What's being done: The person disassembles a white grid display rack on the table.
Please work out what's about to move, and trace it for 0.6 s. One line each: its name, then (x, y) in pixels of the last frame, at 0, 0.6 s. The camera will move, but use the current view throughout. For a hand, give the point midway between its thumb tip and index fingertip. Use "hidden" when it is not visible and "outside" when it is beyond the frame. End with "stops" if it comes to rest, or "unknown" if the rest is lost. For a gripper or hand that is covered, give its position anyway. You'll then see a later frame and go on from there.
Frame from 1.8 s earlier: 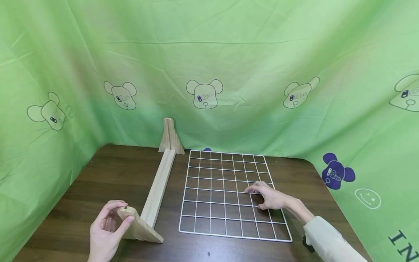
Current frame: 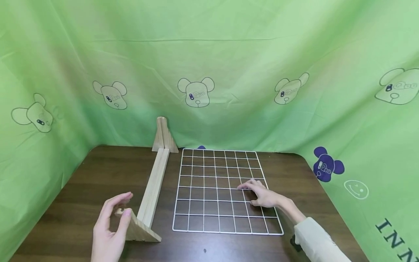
left hand: (142, 202) (172, 193)

